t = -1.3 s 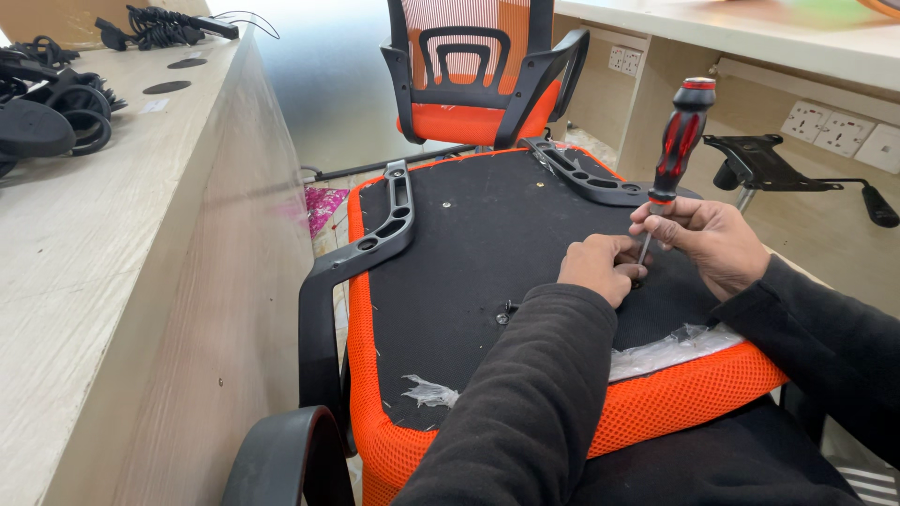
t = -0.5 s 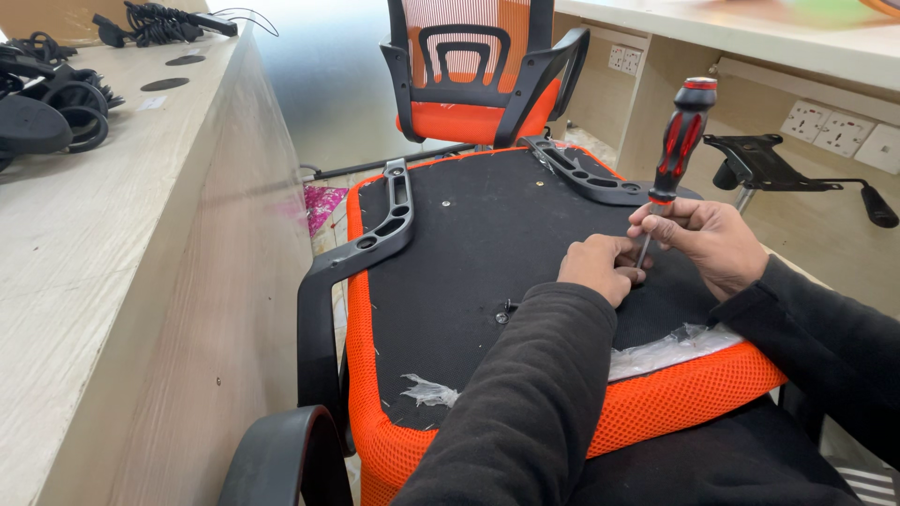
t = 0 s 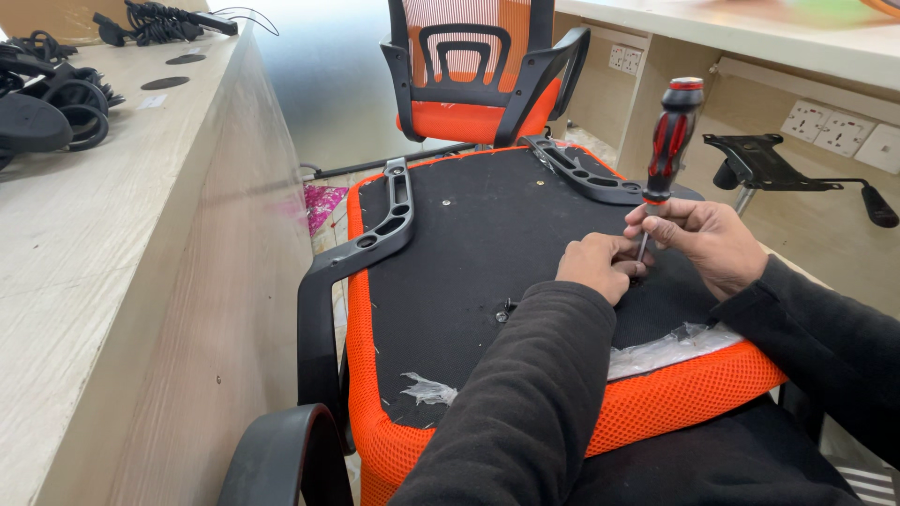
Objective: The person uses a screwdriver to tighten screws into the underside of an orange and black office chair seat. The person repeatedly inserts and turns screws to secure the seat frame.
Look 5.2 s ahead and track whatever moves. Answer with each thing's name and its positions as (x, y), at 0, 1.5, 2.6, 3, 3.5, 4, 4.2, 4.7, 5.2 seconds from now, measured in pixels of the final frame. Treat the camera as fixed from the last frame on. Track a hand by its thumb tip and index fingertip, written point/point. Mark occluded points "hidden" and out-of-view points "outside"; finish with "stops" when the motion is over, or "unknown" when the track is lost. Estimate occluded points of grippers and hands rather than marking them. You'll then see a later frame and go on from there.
red and black screwdriver: (665, 160) (667, 164) (671, 158) (663, 163) (670, 164) (669, 168) (665, 165) (687, 160) (668, 172)
small black screw: hidden hidden hidden hidden hidden (629, 282) (630, 280) (581, 293) (533, 305)
left hand: (643, 269)/(649, 258) (644, 276)/(642, 263) (645, 273)/(648, 260) (638, 271)/(648, 260) (638, 268)/(646, 260) (630, 269)/(643, 250) (637, 268)/(646, 258) (555, 213)/(564, 205) (523, 306)/(525, 301)
right hand: (652, 225)/(637, 224) (652, 227)/(645, 226) (649, 226)/(648, 222) (648, 225)/(633, 226) (652, 223)/(636, 224) (650, 231)/(639, 232) (664, 210)/(645, 189) (679, 192)/(671, 182) (683, 195)/(659, 187)

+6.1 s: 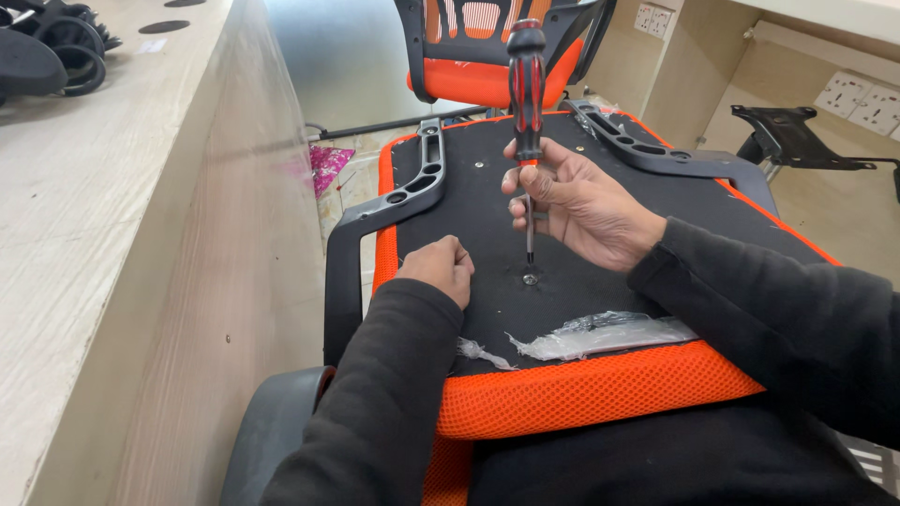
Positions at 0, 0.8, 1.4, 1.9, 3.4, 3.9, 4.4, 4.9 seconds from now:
red and black screwdriver: (527, 129) (524, 155) (531, 163) (542, 164) (531, 160) (524, 168) (511, 169) (515, 162)
left hand: (458, 266)/(463, 269) (495, 259)/(501, 268) (510, 286)/(510, 274) (536, 276)/(528, 270) (539, 275)/(527, 266) (540, 274)/(517, 266) (535, 273)/(527, 264) (535, 277)/(525, 268)
right hand: (528, 172)/(509, 156) (523, 204)/(505, 186) (523, 223)/(510, 197) (542, 194)/(520, 184) (547, 185)/(509, 194) (519, 241)/(525, 220) (518, 240)/(508, 230) (520, 230)/(511, 231)

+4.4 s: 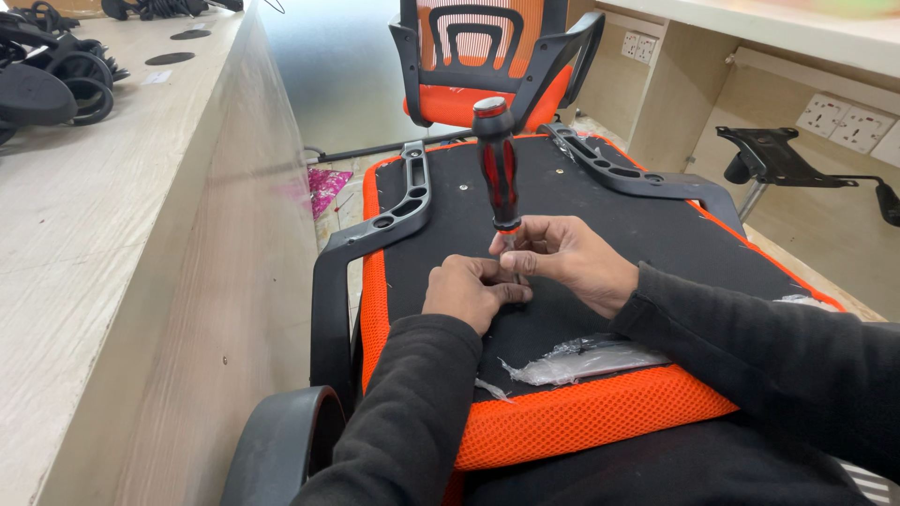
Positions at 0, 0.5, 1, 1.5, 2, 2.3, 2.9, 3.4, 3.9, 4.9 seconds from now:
red and black screwdriver: (503, 193) (507, 186) (513, 182) (515, 182) (518, 180) (508, 182) (518, 184) (525, 181) (512, 182) (521, 177)
right hand: (510, 261)/(501, 251) (512, 251)/(504, 252) (515, 244)/(506, 249) (517, 244)/(508, 246) (521, 245)/(510, 240) (513, 252)/(506, 245) (518, 247)/(513, 237) (518, 252)/(515, 243) (514, 253)/(512, 246) (522, 243)/(511, 238)

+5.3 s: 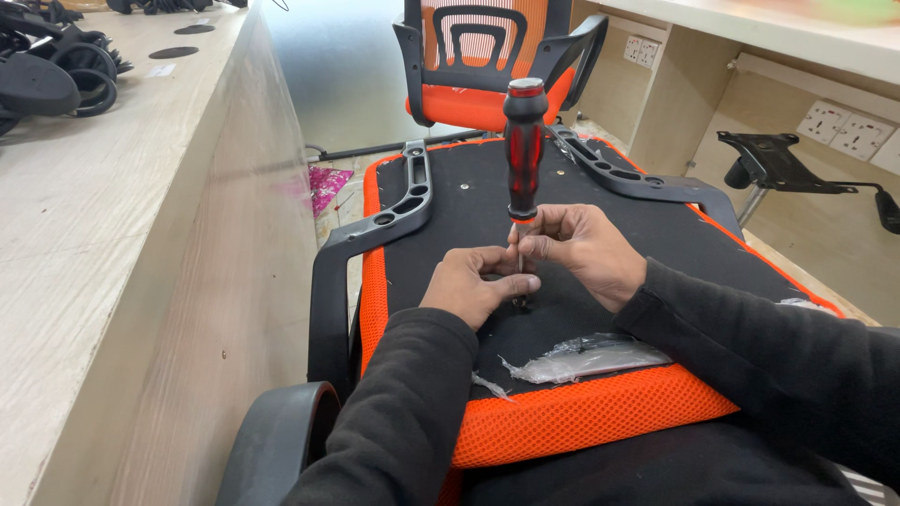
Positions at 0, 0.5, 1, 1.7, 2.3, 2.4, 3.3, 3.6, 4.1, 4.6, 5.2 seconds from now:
left hand: (532, 286)/(527, 272) (533, 288)/(527, 270) (531, 289)/(527, 270) (529, 289)/(522, 278) (532, 288)/(516, 275) (534, 286)/(524, 269) (534, 293)/(518, 273) (531, 289)/(527, 274) (531, 289)/(527, 277) (536, 301)/(529, 278) (534, 310)/(530, 288)

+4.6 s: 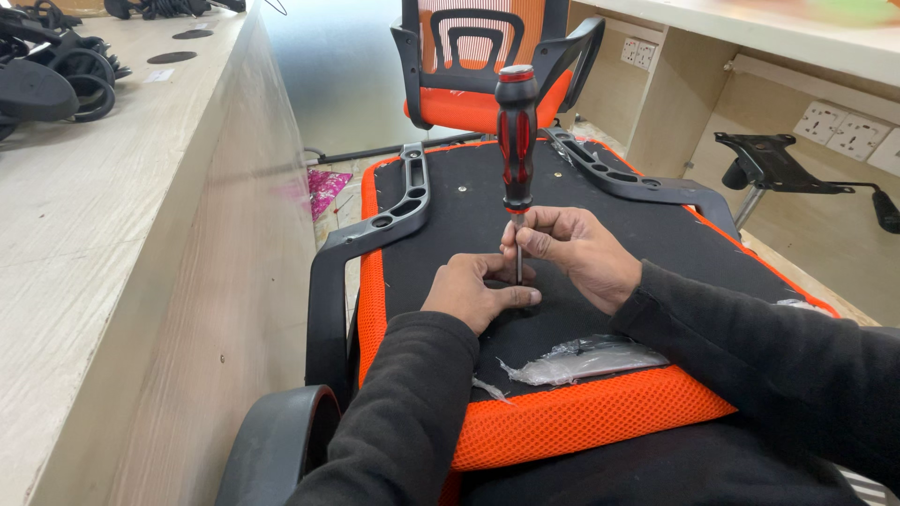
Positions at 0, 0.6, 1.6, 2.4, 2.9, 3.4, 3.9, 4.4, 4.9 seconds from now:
left hand: (535, 301)/(529, 279) (533, 310)/(529, 288) (533, 291)/(517, 277) (535, 289)/(524, 271) (535, 289)/(520, 271) (525, 275)/(524, 269) (525, 271)/(524, 262) (530, 278)/(527, 270) (538, 287)/(523, 273)
right hand: (524, 235)/(513, 240) (522, 241)/(513, 235) (522, 241)/(512, 236) (519, 245)/(516, 243) (514, 256)/(516, 241) (515, 248)/(508, 239) (522, 232)/(509, 233) (515, 242)/(509, 242) (520, 242)/(515, 234)

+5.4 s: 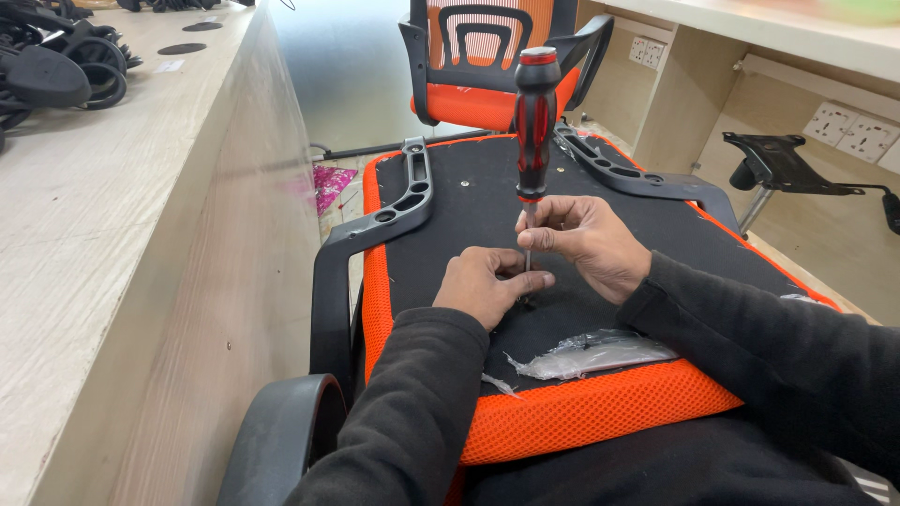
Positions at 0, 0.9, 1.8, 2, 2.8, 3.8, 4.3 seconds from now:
red and black screwdriver: (532, 157) (510, 234) (518, 252) stops
small black screw: (526, 298) (528, 297) (522, 289) (523, 283) hidden hidden (531, 278)
left hand: (548, 281)/(537, 273) (556, 281)/(528, 278) (488, 246)/(476, 253) (489, 246)/(477, 253) (493, 246)/(486, 246) (513, 219)/(488, 176) (459, 207)/(462, 190)
right hand: (529, 239)/(527, 231) (569, 246)/(540, 236) (538, 305)/(516, 290) (512, 310)/(526, 287) (525, 293)/(518, 282) (529, 251)/(512, 238) (533, 256)/(521, 249)

